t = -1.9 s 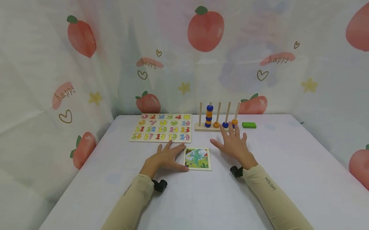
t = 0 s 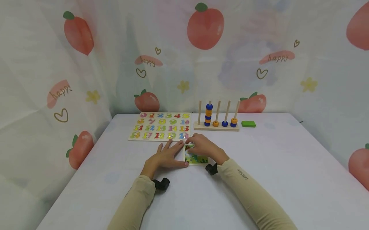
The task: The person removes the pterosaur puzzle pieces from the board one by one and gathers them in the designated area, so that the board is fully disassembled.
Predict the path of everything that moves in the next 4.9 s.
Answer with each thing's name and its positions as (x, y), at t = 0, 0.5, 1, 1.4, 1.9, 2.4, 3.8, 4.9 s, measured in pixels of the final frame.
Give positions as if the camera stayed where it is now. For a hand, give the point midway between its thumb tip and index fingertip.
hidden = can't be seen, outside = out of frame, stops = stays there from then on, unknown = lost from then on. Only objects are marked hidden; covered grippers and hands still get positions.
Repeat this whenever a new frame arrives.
dark green and white corner puzzle piece: (189, 148) (189, 148) (189, 147) (189, 147) (190, 145) (189, 142) (244, 131) (251, 136)
right hand: (193, 148) (193, 150) (193, 148) (193, 148) (195, 146) (197, 140) (251, 127) (259, 135)

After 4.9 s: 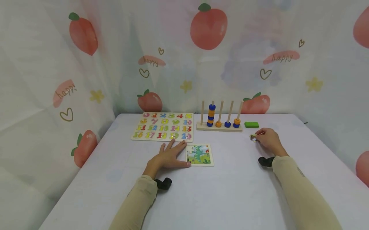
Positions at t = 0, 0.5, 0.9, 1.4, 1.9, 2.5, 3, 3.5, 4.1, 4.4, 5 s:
right hand: (262, 136) (263, 136) (262, 135) (249, 131) (232, 134) (212, 141) (202, 148) (200, 149) (200, 149) (202, 147) (205, 145)

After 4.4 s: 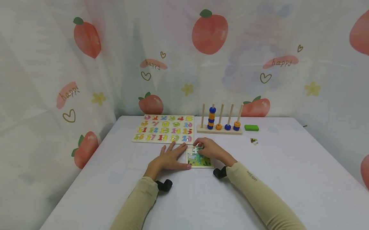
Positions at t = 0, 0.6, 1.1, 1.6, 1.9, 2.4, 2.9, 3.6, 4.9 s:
teal pterosaur head puzzle piece: (198, 149) (199, 150) (199, 150) (198, 148) (201, 146) (210, 145) (222, 144) (242, 141) (265, 142)
right hand: (202, 149) (205, 148) (206, 147) (206, 145) (210, 143) (220, 142) (231, 141) (253, 139) (277, 140)

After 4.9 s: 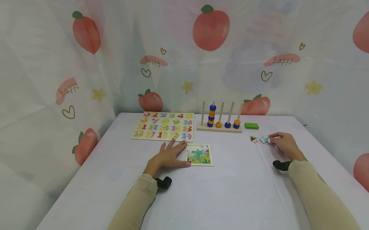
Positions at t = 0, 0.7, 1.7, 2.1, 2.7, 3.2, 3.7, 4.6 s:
right hand: (277, 138) (279, 139) (250, 132) (237, 135) (216, 142) (207, 149) (207, 150) (208, 147)

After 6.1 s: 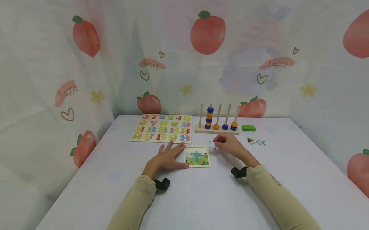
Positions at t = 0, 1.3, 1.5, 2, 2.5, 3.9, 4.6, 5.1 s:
pale blue and red corner puzzle piece: (213, 146) (248, 141) (254, 140) (266, 141) (275, 141) (271, 144) stops
right hand: (220, 142) (256, 137) (262, 136) (276, 137) (284, 139) (276, 131) (253, 126) (236, 127)

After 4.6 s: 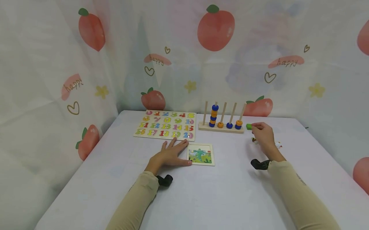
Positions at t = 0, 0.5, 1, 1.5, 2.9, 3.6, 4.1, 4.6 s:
green and blue edge puzzle piece: (193, 153) (193, 153) (193, 153) (193, 153) (193, 153) (193, 152) (193, 151) (200, 149)
right hand: (259, 125) (241, 127) (223, 133) (207, 141) (201, 153) (202, 150) (202, 148) (208, 145)

